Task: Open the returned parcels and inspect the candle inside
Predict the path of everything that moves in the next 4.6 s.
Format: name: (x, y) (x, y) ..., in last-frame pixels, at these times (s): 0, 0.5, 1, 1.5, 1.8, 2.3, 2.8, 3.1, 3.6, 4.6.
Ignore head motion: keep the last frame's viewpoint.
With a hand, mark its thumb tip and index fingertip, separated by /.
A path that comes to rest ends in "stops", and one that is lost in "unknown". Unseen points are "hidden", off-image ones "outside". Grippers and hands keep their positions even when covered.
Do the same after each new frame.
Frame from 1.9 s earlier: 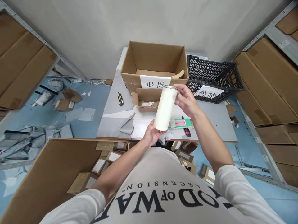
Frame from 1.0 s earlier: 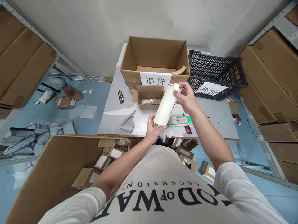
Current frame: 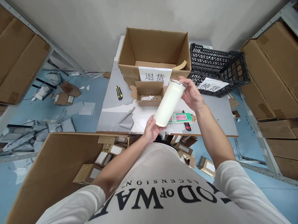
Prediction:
white cylindrical candle with silver top: (169, 104) (173, 106) (186, 102) (216, 101) (191, 105) (177, 109) (172, 117) (165, 118) (161, 118) hidden
green and pink product box: (181, 118) (181, 118) (181, 118) (181, 116) (165, 116) (161, 120) (159, 121) (160, 121) (158, 121) (161, 117)
left hand: (155, 119)/(159, 117) (157, 116)/(169, 120) (171, 114)/(174, 117) (178, 122)/(180, 112) (164, 124)/(163, 113) (159, 127)/(160, 116) (160, 128)/(159, 118) (160, 128)/(159, 117) (159, 128)/(157, 118) (160, 123)/(158, 116)
right hand: (190, 93)/(180, 83) (185, 93)/(183, 85) (197, 91)/(197, 85) (228, 104)/(239, 100) (201, 111)/(211, 104) (182, 110)/(189, 102) (176, 125)/(183, 116) (167, 123)/(167, 117) (161, 121)/(163, 117) (177, 111)/(171, 106)

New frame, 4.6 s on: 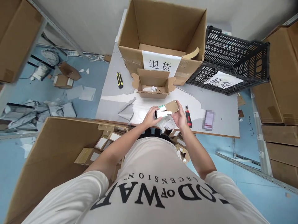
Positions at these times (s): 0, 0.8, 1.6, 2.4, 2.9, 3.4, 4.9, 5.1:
green and pink product box: (162, 112) (158, 115) (160, 112) (190, 80) (209, 60) (213, 57) hidden hidden
small brown cardboard mailer box: (153, 84) (153, 84) (153, 84) (153, 84) (153, 84) (153, 84) (164, 106) (166, 106)
left hand: (161, 118)/(160, 110) (162, 120)/(158, 108) (158, 119)/(153, 99) (151, 121)/(143, 110) (147, 116)/(139, 106) (142, 101)/(138, 94) (150, 121)/(149, 115) (152, 116)/(149, 109)
right hand: (181, 107)/(175, 100) (155, 122)/(157, 109) (163, 116)/(158, 109) unknown

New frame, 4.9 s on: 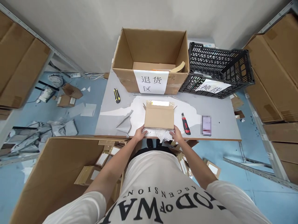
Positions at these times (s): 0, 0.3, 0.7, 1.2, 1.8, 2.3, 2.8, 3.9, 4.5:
small brown cardboard mailer box: (159, 116) (160, 117) (160, 122) (160, 122) (156, 122) (155, 122) (159, 121) (165, 121) (171, 124)
red and black utility knife: (185, 124) (185, 124) (185, 124) (185, 121) (153, 120) (152, 121) (188, 125) (190, 123) (190, 126)
left hand: (147, 132)/(146, 126) (148, 128)/(145, 121) (151, 124)/(145, 121) (150, 126)/(144, 124) (150, 126)/(145, 124) (150, 126)/(145, 124) (150, 126)/(145, 124) (155, 134)/(151, 114) (157, 137)/(156, 119)
right hand: (170, 131)/(171, 126) (174, 125)/(175, 124) (172, 123)/(174, 126) (182, 127)/(187, 122) (161, 123)/(151, 120) (162, 123)/(151, 120) (200, 130)/(187, 126) (189, 131)/(188, 123) (169, 144)/(165, 140)

